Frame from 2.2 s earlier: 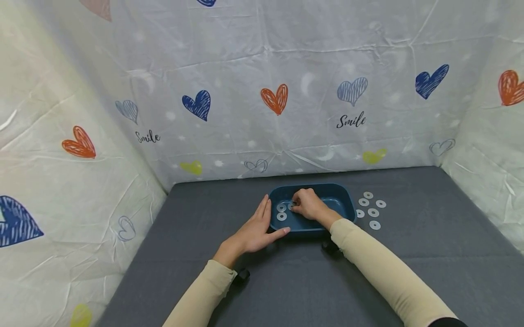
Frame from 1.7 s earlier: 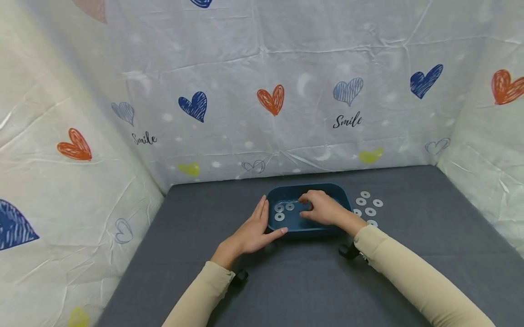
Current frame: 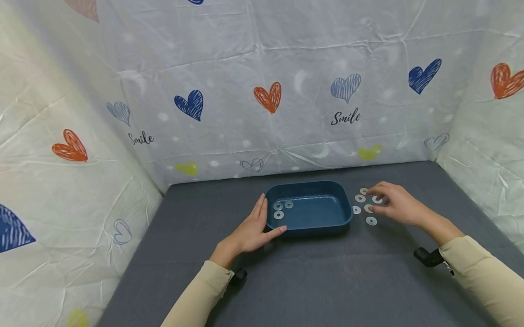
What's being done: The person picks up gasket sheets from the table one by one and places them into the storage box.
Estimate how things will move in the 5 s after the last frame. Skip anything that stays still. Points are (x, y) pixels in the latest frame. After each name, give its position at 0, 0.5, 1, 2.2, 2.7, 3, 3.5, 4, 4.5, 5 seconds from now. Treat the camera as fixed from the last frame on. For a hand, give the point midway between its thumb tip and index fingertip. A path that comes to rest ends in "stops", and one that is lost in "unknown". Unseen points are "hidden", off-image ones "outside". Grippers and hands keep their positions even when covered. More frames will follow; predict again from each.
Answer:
silver metal washer gasket: (377, 200) (377, 200) (377, 200) (376, 199) (377, 199) (376, 196) (368, 195) (353, 198) (335, 201) (315, 203)
right hand: (348, 201) (357, 197) (358, 197) (357, 198) (358, 198) (356, 196) (347, 195) (334, 199) (318, 202) (297, 204)

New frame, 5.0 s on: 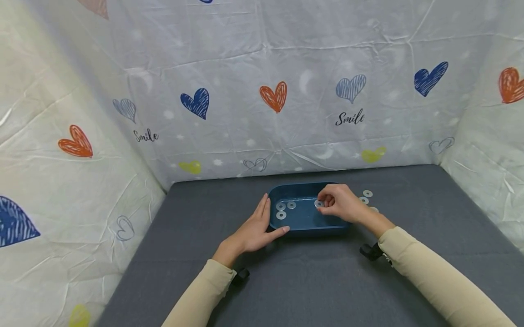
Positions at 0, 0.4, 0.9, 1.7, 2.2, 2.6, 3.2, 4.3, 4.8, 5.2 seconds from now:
silver metal washer gasket: (318, 203) (305, 206) (295, 211) stops
right hand: (300, 204) (288, 206) (277, 210) (273, 211) (279, 210) (294, 212) (328, 209) (356, 208) (353, 208) (351, 207)

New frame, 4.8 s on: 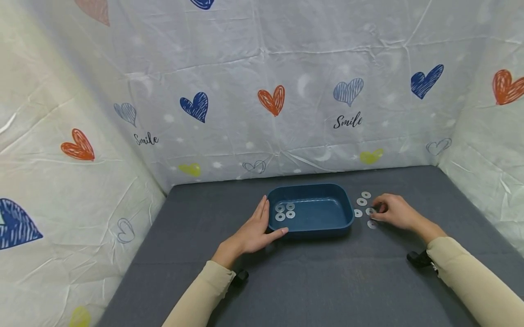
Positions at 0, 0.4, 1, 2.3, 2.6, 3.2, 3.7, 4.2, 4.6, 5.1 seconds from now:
silver metal washer gasket: (370, 212) (370, 211) (370, 211) (357, 202) (346, 202) (318, 209) (302, 215) (298, 219) stops
right hand: (352, 210) (349, 209) (350, 210) (338, 202) (327, 203) (300, 209) (285, 215) (280, 217) (280, 218) (296, 213)

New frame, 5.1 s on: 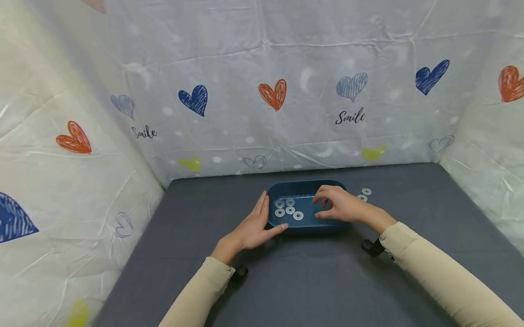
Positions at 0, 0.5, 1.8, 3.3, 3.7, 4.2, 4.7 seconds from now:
silver metal washer gasket: (373, 221) (373, 221) (373, 221) (375, 218) (374, 213) (363, 208) (344, 202)
right hand: (296, 209) (320, 209) (353, 217) (353, 217) (352, 212) (343, 207) (325, 203)

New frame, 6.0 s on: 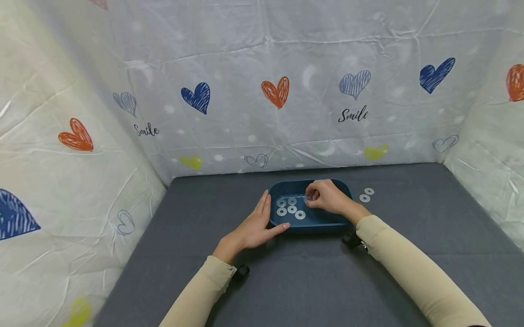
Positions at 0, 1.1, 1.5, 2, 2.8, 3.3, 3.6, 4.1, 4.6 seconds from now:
right hand: (289, 199) (285, 200) (287, 199) (302, 202) (337, 198) (345, 202) (343, 205) stops

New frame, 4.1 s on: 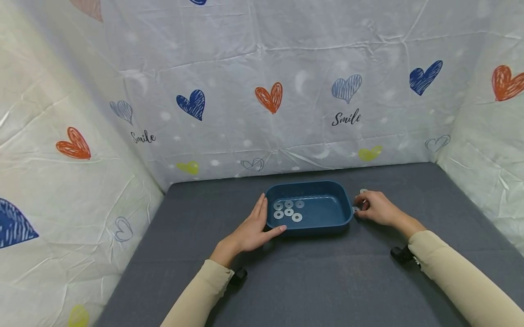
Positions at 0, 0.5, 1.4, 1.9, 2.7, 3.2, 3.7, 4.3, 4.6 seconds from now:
silver metal washer gasket: (356, 210) (356, 209) (357, 207) (359, 204) (345, 202) (329, 202) (313, 203) (308, 208) (308, 209)
right hand: (335, 207) (335, 207) (337, 208) (341, 204) (327, 201) (311, 202) (296, 204) (290, 207) (290, 208)

